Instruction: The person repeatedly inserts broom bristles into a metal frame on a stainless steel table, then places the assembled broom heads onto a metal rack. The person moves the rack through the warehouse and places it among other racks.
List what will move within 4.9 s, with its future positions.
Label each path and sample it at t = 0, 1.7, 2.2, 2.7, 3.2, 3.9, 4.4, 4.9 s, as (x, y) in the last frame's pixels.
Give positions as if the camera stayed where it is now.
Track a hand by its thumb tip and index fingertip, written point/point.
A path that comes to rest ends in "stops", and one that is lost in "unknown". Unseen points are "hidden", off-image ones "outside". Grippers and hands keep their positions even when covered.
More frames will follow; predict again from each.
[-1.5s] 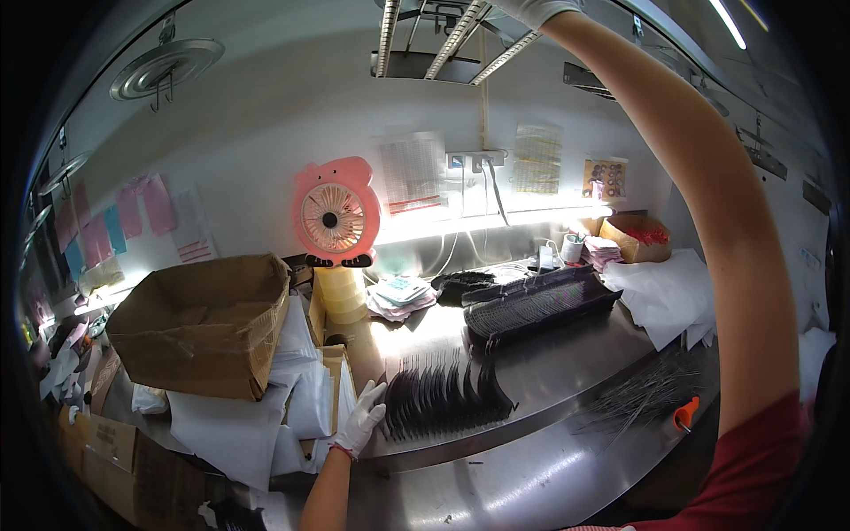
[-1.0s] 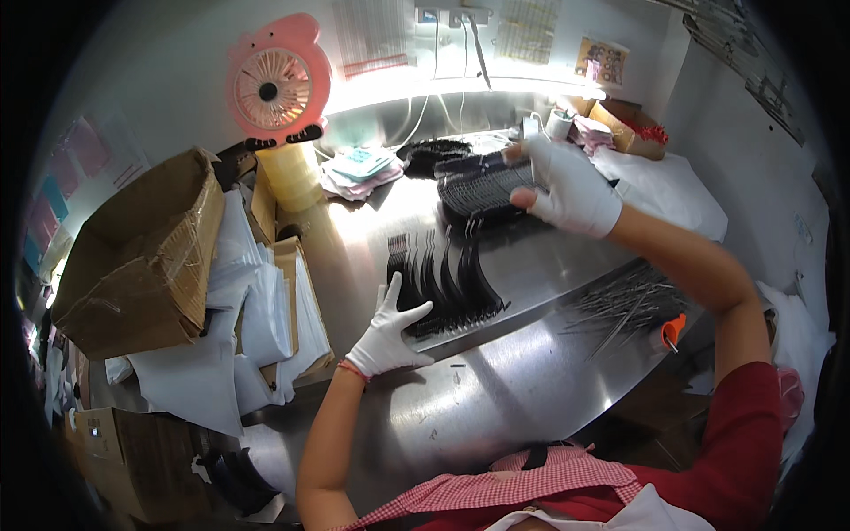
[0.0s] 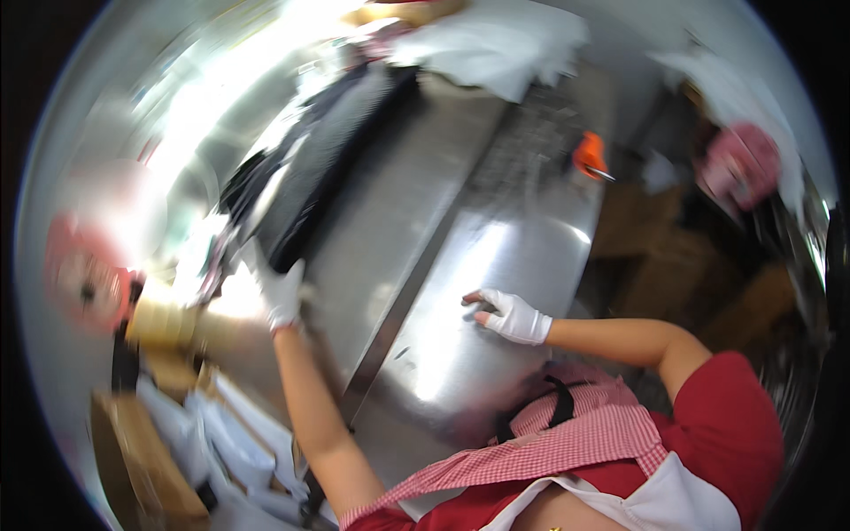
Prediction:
slotted metal frame: hidden (689, 259) (340, 272) (333, 271) (311, 312) (306, 307) stops
bunch of curved black strips: hidden (672, 208) (355, 309) (320, 260) (331, 292) (324, 293) (324, 281) (303, 341)
red clip: hidden (726, 283) (415, 241) (379, 316) (346, 360) (333, 353) (335, 345) (317, 341)
thin metal wires: hidden hidden hidden hidden hidden (456, 126) (530, 189) hidden
left hand: (299, 265)/(253, 240) (677, 273)/(695, 284) (338, 348)/(304, 346) (339, 309)/(264, 272) (309, 347)/(265, 290) (303, 337)/(259, 280) (296, 336)/(258, 272) (289, 328)/(249, 274)
right hand: (476, 316)/(466, 297) (661, 339)/(661, 317) (356, 141)/(320, 184) (434, 201)/(427, 228) (486, 104)/(483, 115) (496, 45)/(488, 55) (534, 253)/(520, 253) (409, 249)/(406, 253)

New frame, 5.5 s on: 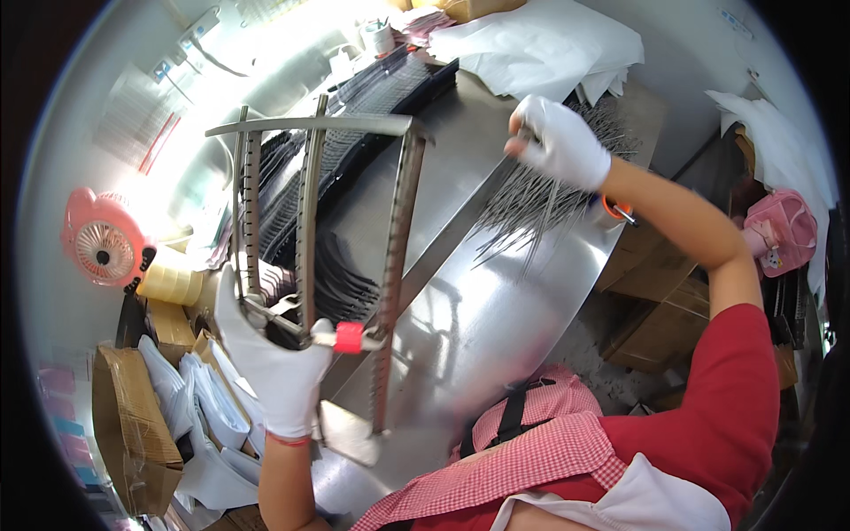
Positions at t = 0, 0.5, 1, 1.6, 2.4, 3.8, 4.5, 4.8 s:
slotted metal frame: (316, 272) (412, 210) (312, 294) hidden hidden hidden hidden hidden
slotted metal frame: hidden hidden hidden hidden hidden hidden (596, 493) (615, 471)
bunch of curved black strips: (332, 285) (332, 285) (332, 285) (332, 285) (355, 266) hidden hidden hidden
bunch of curved black strips: hidden hidden hidden hidden hidden hidden (596, 485) (611, 464)
red clip: hidden hidden hidden hidden hidden hidden (604, 511) (638, 474)
left hand: (315, 321)/(229, 264) (421, 246)/(339, 201) (337, 396)/(312, 220) (298, 367)/(267, 329) (385, 344)/(353, 297) (525, 375)/(533, 352) (580, 416)/(587, 403) (603, 439)/(612, 430)
right hand: (524, 162)/(527, 139) (477, 173)/(477, 142) (356, 183)/(236, 57) unknown

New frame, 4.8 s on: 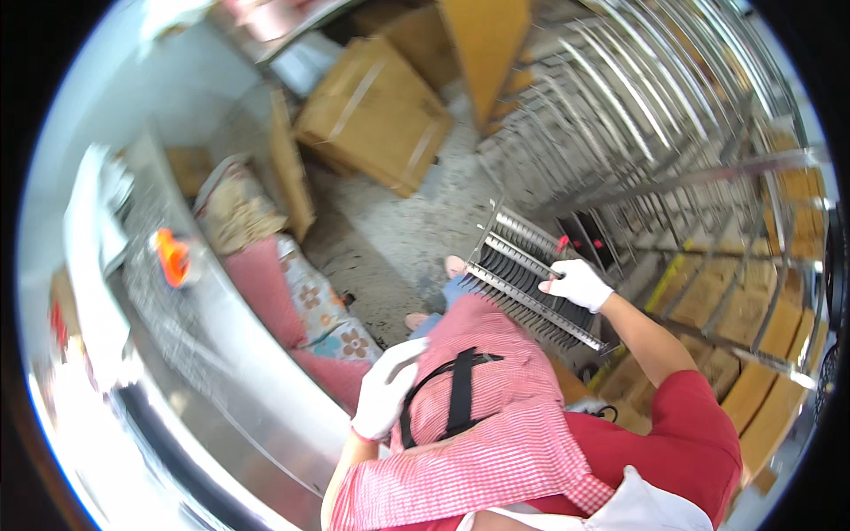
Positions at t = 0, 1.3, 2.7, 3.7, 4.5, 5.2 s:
slotted metal frame: (538, 281) outside outside outside outside (179, 524)
bunch of curved black strips: (525, 285) outside outside outside outside outside
red clip: (562, 244) hidden outside outside outside hidden
thin metal wires: hidden hidden hidden (210, 461) (250, 507) hidden
left hand: (419, 373)/(421, 345) (246, 530)/outside outside outside outside (199, 525)/outside
right hand: (540, 288)/(556, 288) outside (158, 441)/(159, 445) (191, 438)/(193, 440) (203, 462)/(208, 463) outside/(186, 528)

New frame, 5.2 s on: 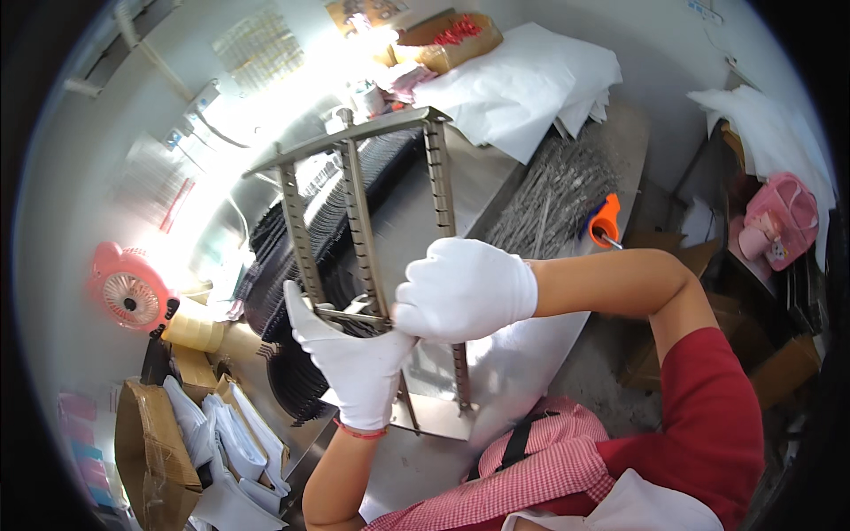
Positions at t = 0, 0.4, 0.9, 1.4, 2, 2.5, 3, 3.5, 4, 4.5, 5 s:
slotted metal frame: (369, 272) (391, 313) (109, 422) hidden hidden hidden hidden hidden hidden hidden hidden
slotted metal frame: hidden hidden hidden hidden hidden hidden hidden hidden (619, 510) (604, 506) (672, 435)
bunch of curved black strips: (303, 365) (303, 365) (303, 365) (303, 365) (318, 349) (293, 374) (245, 352) hidden hidden hidden hidden
bunch of curved black strips: hidden hidden hidden hidden hidden hidden hidden hidden hidden (605, 502) (663, 432)
red clip: (318, 112) outside hidden hidden hidden hidden hidden hidden hidden hidden hidden
red clip: hidden hidden hidden hidden hidden hidden hidden hidden (623, 507) (628, 504) (591, 494)
left hand: (400, 317)/(295, 286) (380, 340)/(330, 294) (209, 425)/(180, 388) (316, 427)/(279, 402) (365, 404)/(333, 367) (354, 381)/(327, 364) (282, 350)/(263, 335) (394, 391)/(367, 375) (497, 364)/(510, 332) (499, 365)/(509, 331) (604, 411)/(612, 367)
right hand: (420, 325)/(426, 315) (475, 67)/(443, 22) unknown

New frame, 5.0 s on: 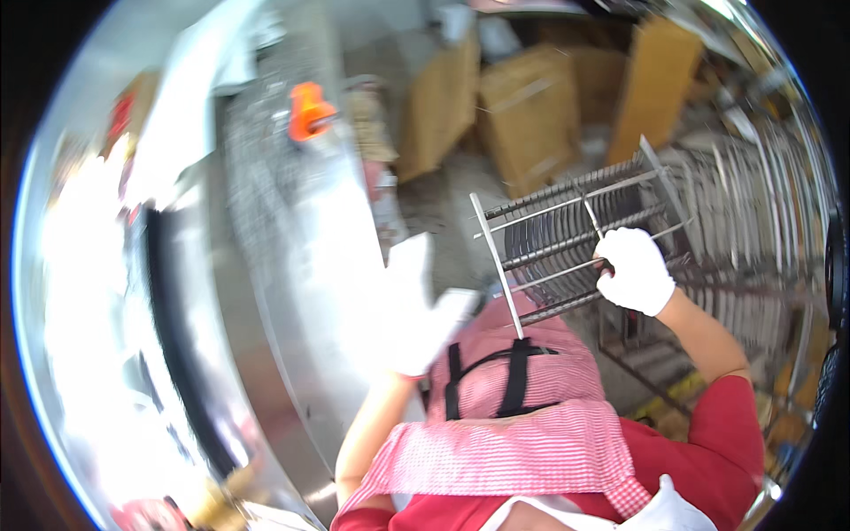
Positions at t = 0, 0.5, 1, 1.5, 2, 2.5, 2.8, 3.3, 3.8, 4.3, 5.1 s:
slotted metal frame: (582, 239) (170, 464) (186, 440) (205, 424) (204, 419) (205, 419) (205, 421) (201, 423) (163, 431) (151, 370) (163, 504)
bunch of curved black strips: (571, 242) (167, 475) (173, 446) (199, 411) (203, 408) (203, 409) (201, 407) (201, 409) (219, 442) stops
red clip: (561, 348) (204, 447) (219, 439) (239, 445) (232, 440) (231, 436) (233, 441) (229, 443) (192, 463) hidden hidden
thin metal wires: hidden hidden hidden hidden (205, 202) (241, 222) hidden hidden hidden hidden hidden
thin metal wires: hidden hidden hidden hidden hidden hidden hidden (233, 368) (269, 317) hidden hidden
left hand: (457, 284)/(423, 235) (228, 418)/(205, 490) (217, 443)/(189, 483) (227, 452)/(175, 435) (220, 445)/(172, 428) (219, 441)/(172, 426) (220, 446)/(173, 426) (217, 447)/(170, 429) (181, 469)/(139, 464) (180, 388)/(146, 424) (200, 514)/(165, 480)
right hand: (609, 277)/(608, 268) (104, 466)/(83, 426) (122, 365)/(124, 352) (156, 287)/(170, 294) (160, 137)/(157, 152) (277, 264)/(275, 265) (200, 311)/(201, 313) (217, 328)/(221, 331) (225, 237)/(227, 238) (173, 383)/(162, 373) unknown

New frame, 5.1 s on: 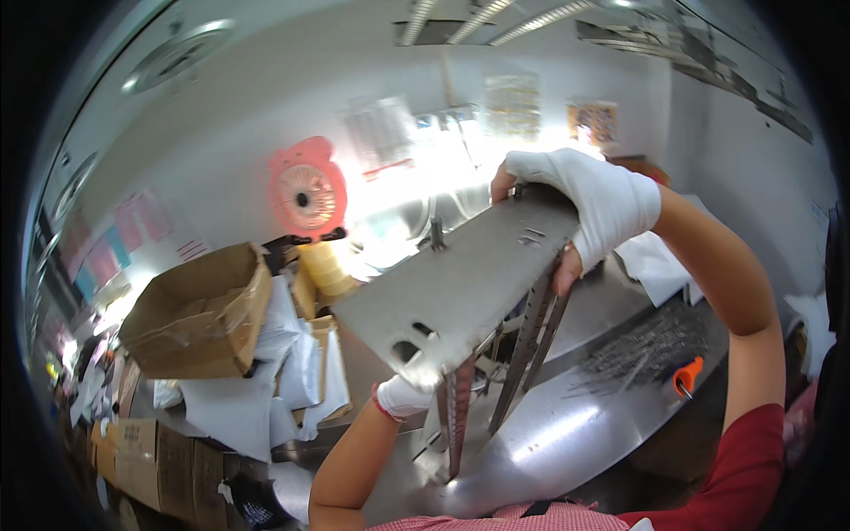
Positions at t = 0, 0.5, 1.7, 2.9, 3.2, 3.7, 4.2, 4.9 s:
slotted metal frame: (478, 319) (179, 103) hidden hidden hidden hidden hidden hidden
bunch of curved black strips: (460, 353) (460, 353) (495, 345) (364, 319) hidden hidden hidden hidden
left hand: (457, 359)/(462, 306) (371, 378)/(364, 356) (489, 394)/(488, 353) (378, 345)/(358, 313) (481, 420)/(474, 391) (564, 443)/(581, 417) (576, 451)/(590, 423) outside/(689, 521)
right hand: (544, 284)/(504, 199) (174, 61)/outside (537, 323)/(513, 320) (471, 406)/(474, 392) (614, 508)/(613, 507) outside outside outside

